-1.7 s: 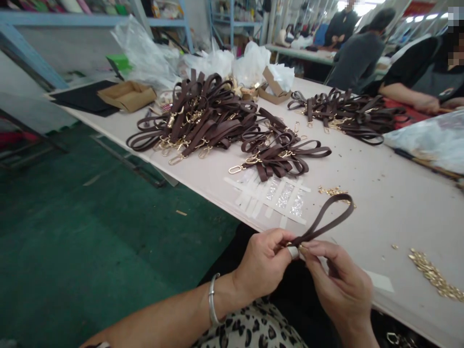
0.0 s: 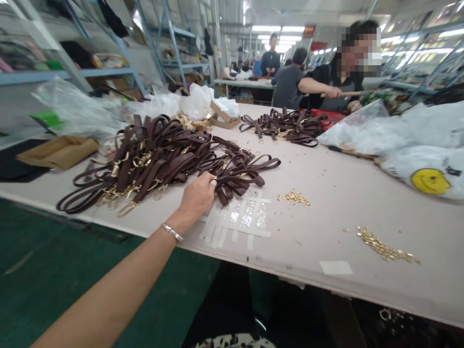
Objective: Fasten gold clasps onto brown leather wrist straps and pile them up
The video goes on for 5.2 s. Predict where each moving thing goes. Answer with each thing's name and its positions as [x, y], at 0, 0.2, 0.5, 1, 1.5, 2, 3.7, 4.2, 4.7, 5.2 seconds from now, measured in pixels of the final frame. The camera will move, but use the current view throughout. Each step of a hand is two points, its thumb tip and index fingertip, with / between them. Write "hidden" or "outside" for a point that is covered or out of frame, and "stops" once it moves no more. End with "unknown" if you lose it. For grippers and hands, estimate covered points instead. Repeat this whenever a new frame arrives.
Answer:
brown leather wrist strap with gold clasp: [235, 175] [244, 175] [252, 206] [259, 217] [272, 227] [277, 226] hidden hidden hidden hidden
brown leather wrist strap with gold clasp: hidden hidden [220, 183] [220, 183] [220, 183] [220, 183] [220, 183] [223, 180] [241, 201] [235, 218]
left hand: [214, 184]/[219, 183] [226, 194]/[230, 193] [240, 230]/[242, 220] [255, 250]/[260, 237] [265, 259]/[272, 243] [263, 265]/[272, 249] [276, 315]/[292, 310] [203, 197]/[208, 195] [233, 227]/[237, 227] [233, 244]/[233, 239]

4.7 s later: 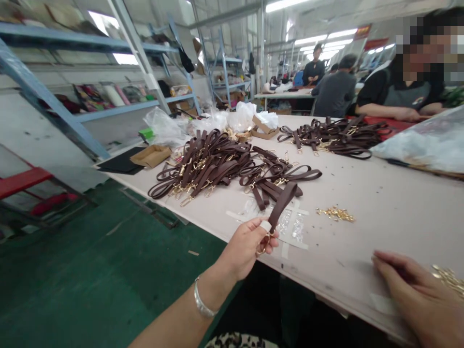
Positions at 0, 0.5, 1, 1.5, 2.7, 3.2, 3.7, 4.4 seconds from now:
brown leather wrist strap with gold clasp: [281, 206] [273, 220] [271, 225] [278, 233] [300, 237] [320, 239] [313, 238] [304, 236]
left hand: [272, 228]/[274, 229] [271, 243]/[270, 240] [269, 247]/[271, 244] [278, 256]/[280, 250] [295, 266]/[306, 254] [291, 277]/[311, 265] unknown
right hand: [379, 262]/[378, 256] [337, 230]/[331, 225] [325, 216]/[318, 215] [323, 222]/[318, 218] [303, 271]/[301, 265] [302, 272]/[313, 274] [313, 269]/[318, 257] [370, 257]/[362, 248]

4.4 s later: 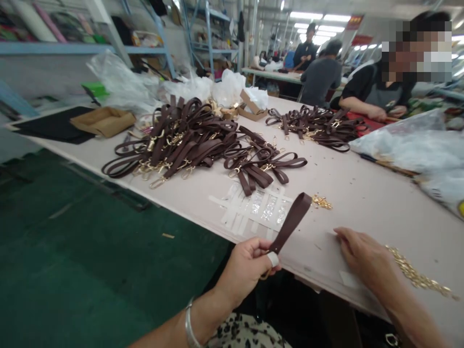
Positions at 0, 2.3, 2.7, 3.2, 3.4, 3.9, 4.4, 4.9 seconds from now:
brown leather wrist strap with gold clasp: hidden [261, 160] [264, 193] [286, 209] [294, 209] [292, 221] [297, 219] [305, 226]
left hand: [280, 257]/[276, 252] [245, 173]/[247, 174] [256, 215]/[256, 209] [274, 235]/[277, 228] [276, 246]/[281, 235] [281, 247]/[281, 255] [283, 249]/[285, 260] [293, 253]/[298, 268]
right hand: [340, 241]/[334, 233] [371, 255]/[366, 247] [297, 212]/[292, 204] [292, 233]/[292, 230] [289, 246]/[289, 245] [289, 252]/[288, 250] [288, 255]/[289, 251] [308, 253]/[310, 251]

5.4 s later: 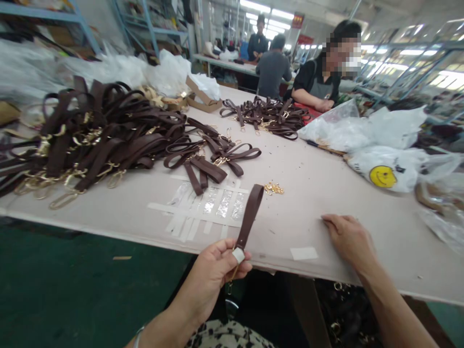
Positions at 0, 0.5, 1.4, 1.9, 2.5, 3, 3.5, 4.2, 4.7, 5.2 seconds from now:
brown leather wrist strap with gold clasp: [249, 219] [258, 218] [272, 225] hidden hidden hidden hidden hidden hidden hidden
brown leather wrist strap with gold clasp: [193, 179] [193, 179] [193, 179] [193, 179] [203, 176] [210, 216] [213, 218] [210, 214] [218, 213] [225, 210]
left hand: [250, 250]/[247, 246] [252, 246]/[255, 237] [247, 260]/[263, 246] [184, 176]/[200, 173] [202, 184]/[208, 176] [211, 244]/[216, 230] [208, 245]/[217, 239] [206, 238]/[214, 232] [214, 241]/[222, 231] [215, 249]/[228, 228]
right hand: [330, 222]/[325, 218] [267, 245]/[270, 239] [265, 251]/[279, 230] unknown

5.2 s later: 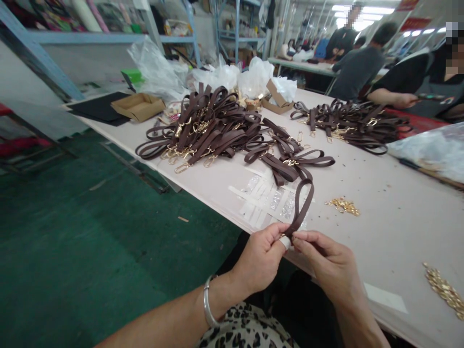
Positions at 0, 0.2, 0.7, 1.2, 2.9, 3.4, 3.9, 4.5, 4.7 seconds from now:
brown leather wrist strap with gold clasp: [299, 210] [307, 214] [328, 232] [310, 222] [349, 242] hidden hidden hidden hidden
brown leather wrist strap with gold clasp: [280, 167] [280, 167] [280, 167] [280, 167] [280, 167] [280, 167] [289, 168] [279, 165] [271, 172]
left hand: [289, 242]/[304, 228] [289, 245]/[305, 232] [305, 261]/[316, 248] [299, 236]/[298, 229] [324, 268]/[340, 264] [269, 164]/[282, 156] [268, 166]/[276, 162] [261, 176]/[265, 179] [262, 190]/[267, 185]
right hand: [298, 240]/[294, 237] [299, 244]/[294, 242] [312, 255]/[318, 260] [436, 263]/[426, 255] [328, 260]/[343, 253] unknown

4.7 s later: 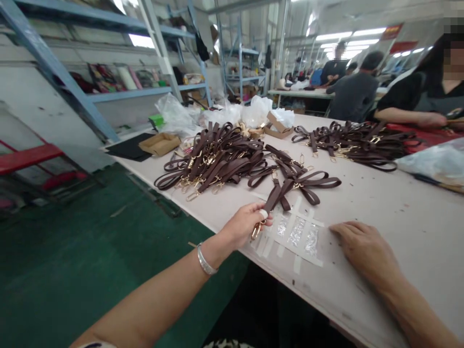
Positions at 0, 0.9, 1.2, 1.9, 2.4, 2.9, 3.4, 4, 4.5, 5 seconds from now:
brown leather wrist strap with gold clasp: [273, 198] [319, 235] [321, 240] [346, 258] [336, 252] [351, 263] [357, 270] [365, 280] outside hidden
left hand: [266, 217]/[272, 211] [311, 275]/[321, 263] [308, 277]/[323, 263] [331, 287]/[335, 275] [326, 280]/[325, 274] [340, 302]/[333, 289] [323, 299]/[333, 296] [330, 316]/[350, 311] [276, 215]/[274, 206] [267, 209]/[266, 209]
right hand: [342, 234]/[332, 230] [319, 272]/[322, 263] [319, 275]/[320, 268] [360, 291]/[361, 283] outside [460, 342]/outside [340, 305]/[336, 302] [345, 309]/[363, 299] outside unknown

